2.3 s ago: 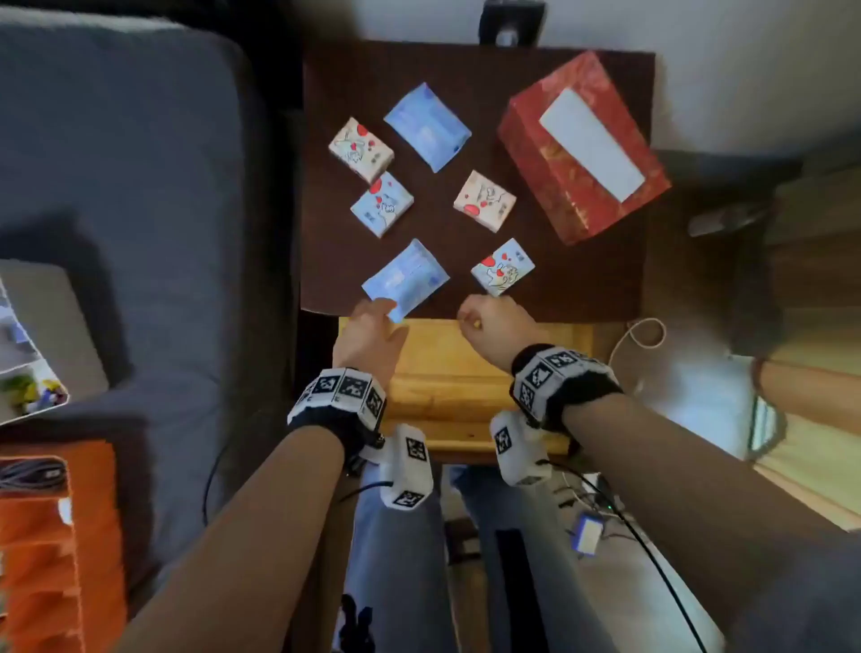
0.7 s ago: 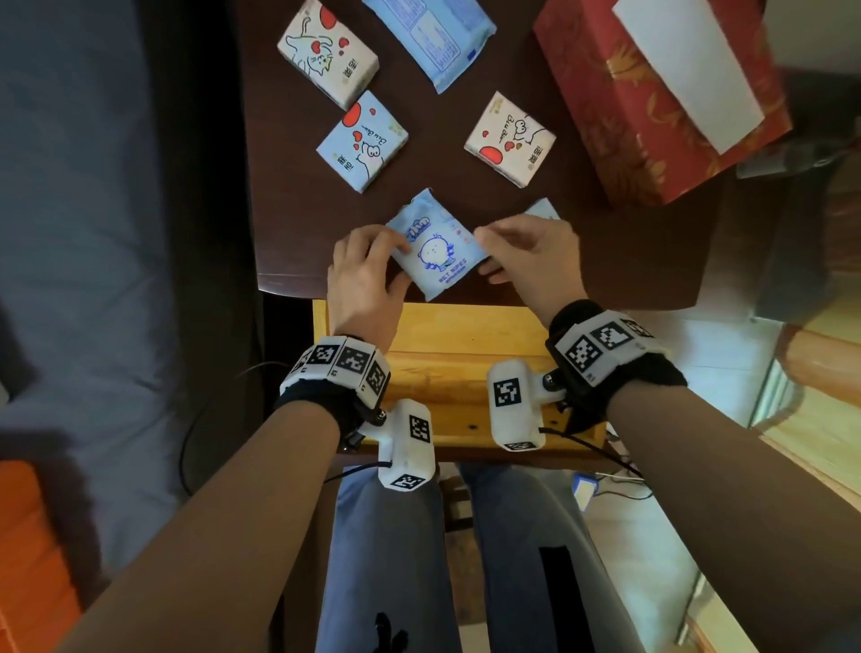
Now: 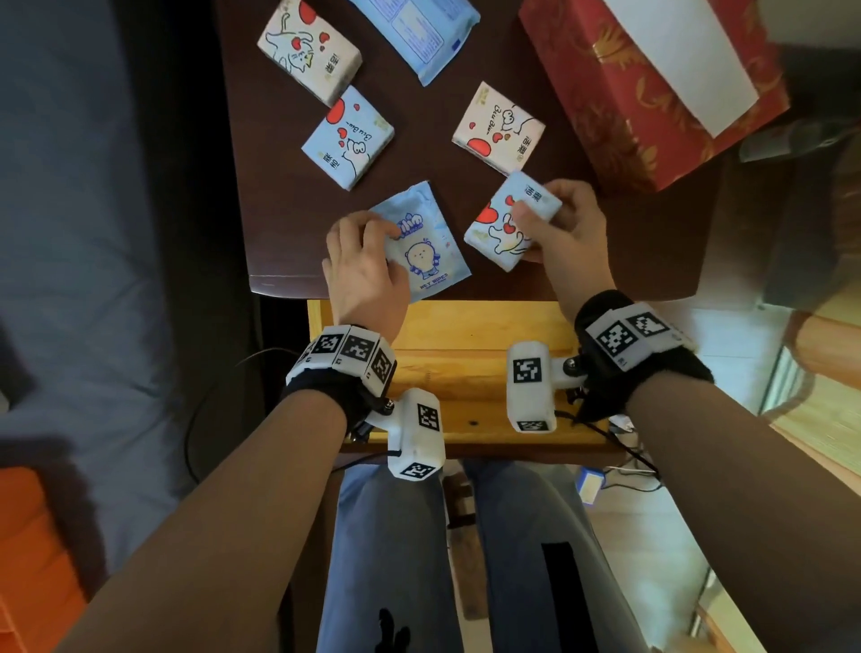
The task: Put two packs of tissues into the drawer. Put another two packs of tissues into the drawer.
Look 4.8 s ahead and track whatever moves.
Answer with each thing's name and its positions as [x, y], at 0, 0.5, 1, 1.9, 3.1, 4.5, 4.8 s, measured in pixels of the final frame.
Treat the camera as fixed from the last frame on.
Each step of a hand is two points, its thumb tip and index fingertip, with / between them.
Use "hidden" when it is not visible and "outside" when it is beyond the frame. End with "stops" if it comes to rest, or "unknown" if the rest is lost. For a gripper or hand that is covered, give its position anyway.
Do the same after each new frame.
blue cartoon tissue pack: [511, 221] [464, 196] [476, 200] [489, 346] [440, 382] [386, 386] [386, 386]
blue cartoon tissue pack: [347, 137] [358, 133] [393, 206] [442, 355] [357, 384] stops
left hand: [388, 264]/[393, 234] [367, 194]/[348, 158] [412, 195]/[386, 193] [432, 311]/[432, 338] [377, 363]/[373, 347] [323, 365]/[312, 353] [325, 372]/[321, 352]
right hand: [512, 210]/[539, 198] [462, 184]/[472, 165] [473, 181]/[470, 156] [480, 321]/[474, 304] [455, 372]/[459, 357] [395, 368]/[383, 356] [414, 372]/[407, 372]

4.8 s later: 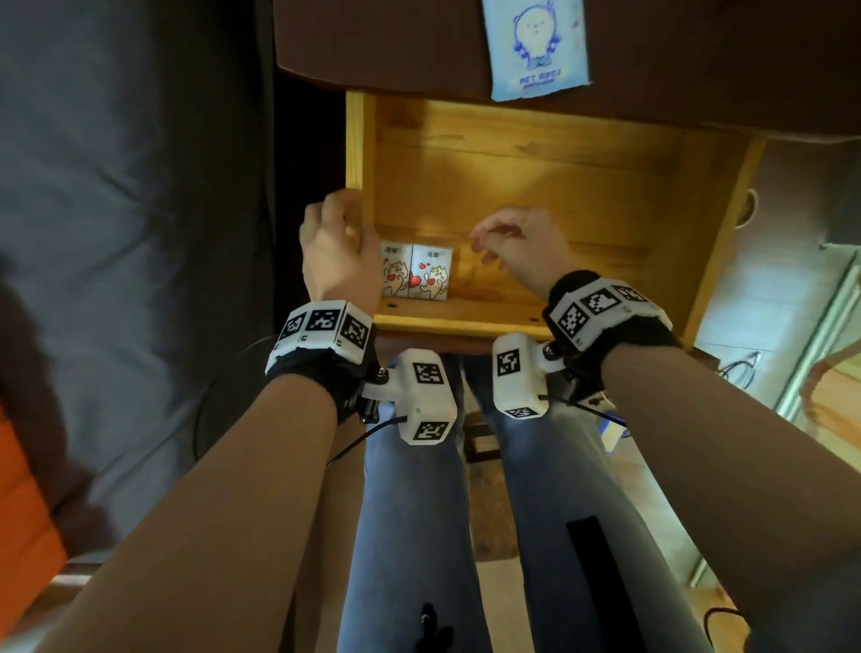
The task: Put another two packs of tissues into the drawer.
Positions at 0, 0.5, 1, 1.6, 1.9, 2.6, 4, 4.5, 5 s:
pink cartoon tissue pack: outside outside outside outside outside outside [574, 240] [520, 270] [509, 274]
pink cartoon tissue pack: outside outside outside outside outside outside [516, 229] [478, 272] [471, 275]
left hand: [366, 217]/[361, 196] [514, 58]/[531, 55] outside outside outside outside [530, 207]/[513, 219] [482, 266]/[465, 256] [464, 248]/[476, 241]
right hand: [480, 233]/[468, 234] [639, 16]/[620, 28] outside outside outside outside [578, 209]/[578, 193] [531, 255]/[526, 238] [534, 256]/[522, 246]

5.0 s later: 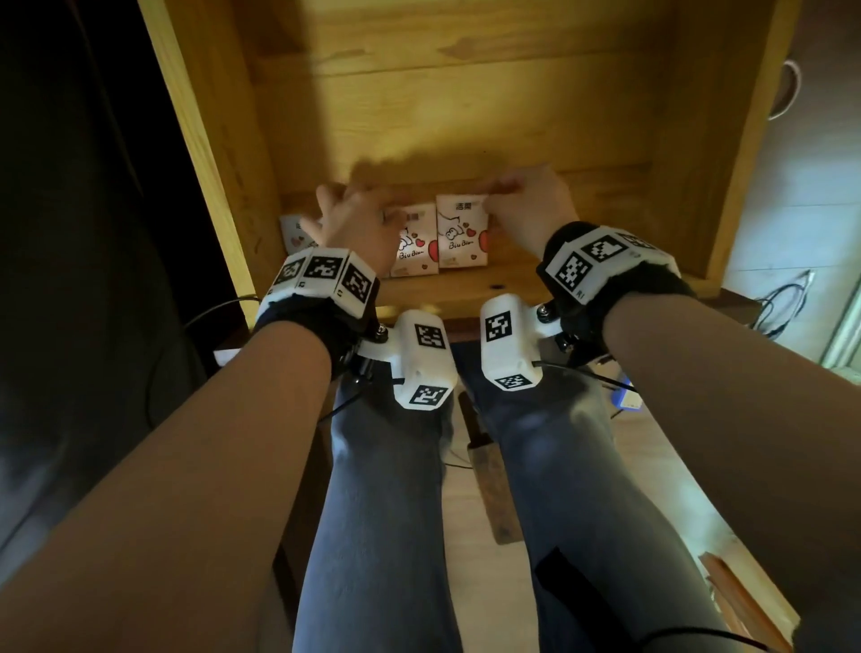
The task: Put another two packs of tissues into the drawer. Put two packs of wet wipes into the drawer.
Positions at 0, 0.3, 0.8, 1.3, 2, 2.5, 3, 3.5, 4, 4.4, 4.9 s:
left hand: [395, 206]/[414, 193] [373, 215]/[410, 195] [343, 157]/[372, 147] outside outside unknown
right hand: [489, 200]/[474, 189] [483, 205]/[463, 200] [502, 168]/[481, 154] outside outside outside outside outside outside outside outside

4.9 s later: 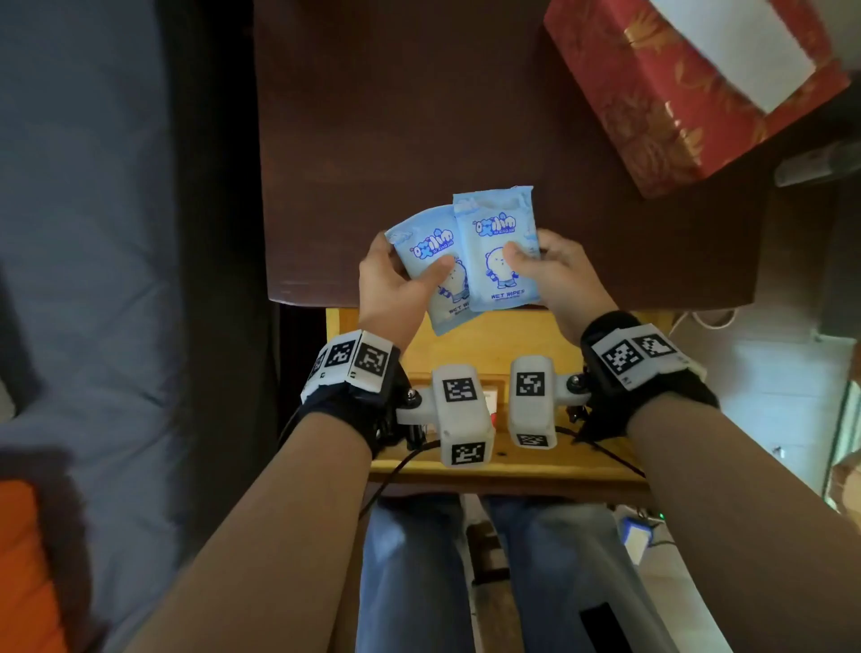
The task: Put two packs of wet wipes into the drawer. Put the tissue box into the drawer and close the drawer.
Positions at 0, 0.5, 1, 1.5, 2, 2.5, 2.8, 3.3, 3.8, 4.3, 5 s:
blue wet wipes pack: [498, 249] [480, 360] [466, 351] [457, 349] [457, 349] [457, 349] [452, 353] [433, 351] [431, 348] [425, 342] [425, 342]
blue wet wipes pack: [436, 264] [398, 366] [407, 348] [402, 350] [398, 347] [382, 349] stops
left hand: [451, 257]/[423, 234] [393, 360]/[379, 346] [397, 346]/[382, 335] [334, 351]/[333, 347] [332, 362]/[337, 370] [331, 363]/[336, 369] [331, 361]/[333, 363] [329, 363]/[337, 363] [333, 361]/[334, 360] [400, 374]/[406, 367] [704, 162]/[662, 167]
right hand: [500, 246]/[492, 237] [487, 358]/[486, 356] [478, 350]/[480, 351] [446, 359]/[453, 350] [405, 354]/[425, 358] [388, 354]/[405, 356] [447, 346]/[459, 341] [442, 358]/[462, 347] [442, 363]/[461, 350] [485, 387]/[491, 371] [798, 201]/[791, 186]

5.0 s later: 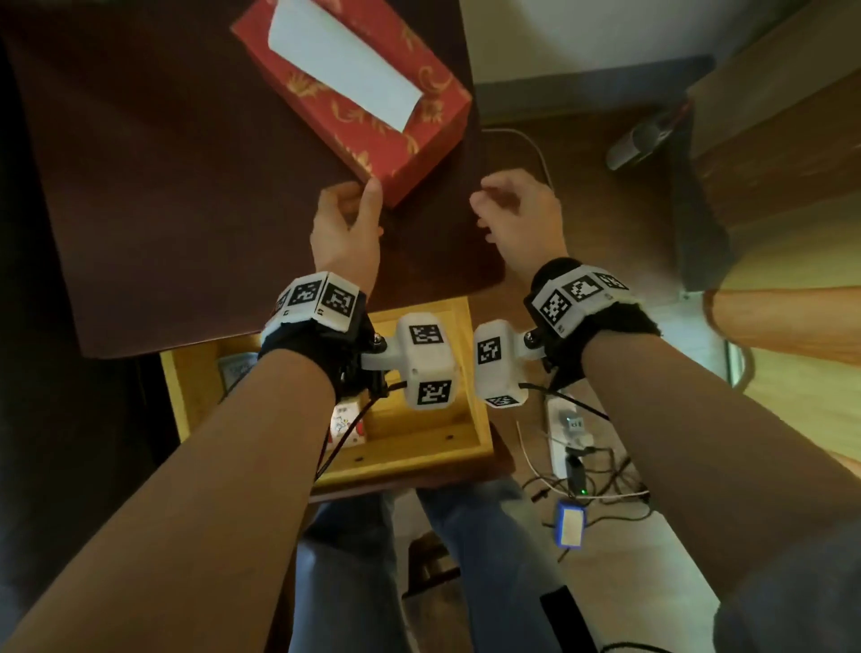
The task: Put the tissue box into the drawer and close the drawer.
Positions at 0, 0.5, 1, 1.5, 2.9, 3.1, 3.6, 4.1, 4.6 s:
red tissue box: [352, 78] [353, 90] [355, 190] [360, 321] [413, 366] [419, 371] stops
left hand: [371, 180]/[364, 187] [368, 172]/[370, 181] [331, 269]/[334, 271] [347, 390]/[324, 378] [411, 389]/[374, 379] [428, 394]/[388, 380] [431, 395]/[391, 383] [427, 395]/[382, 380] [434, 402]/[381, 374]
right hand: [471, 195]/[475, 184] [445, 137]/[462, 129] [419, 240]/[440, 250] [417, 366]/[417, 358] [476, 403]/[483, 403] [475, 404]/[485, 410] stops

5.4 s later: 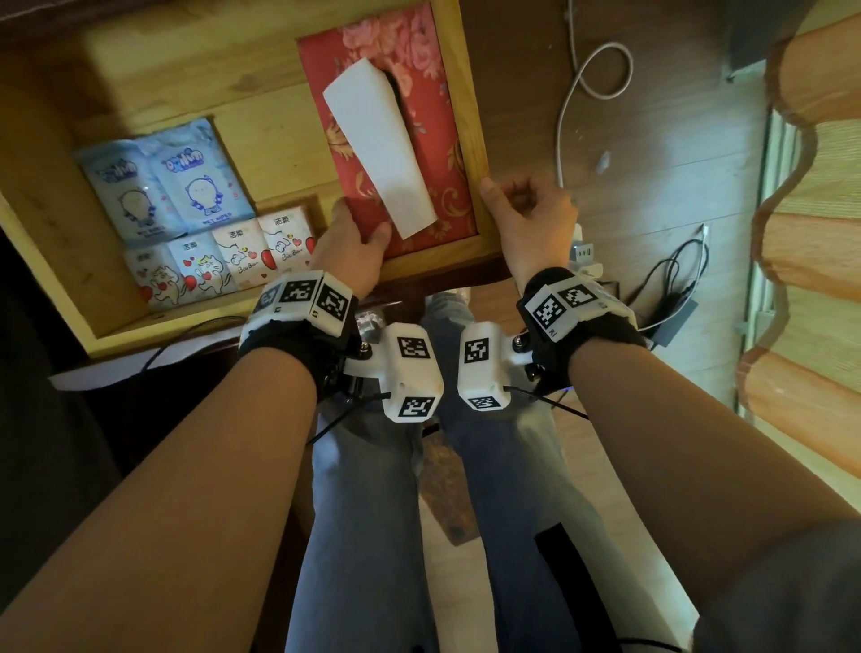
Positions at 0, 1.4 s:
red tissue box: [387, 135] [345, 25]
left hand: [390, 218]/[354, 198] [208, 195]/[209, 208]
right hand: [483, 176]/[493, 193] [361, 176]/[374, 166]

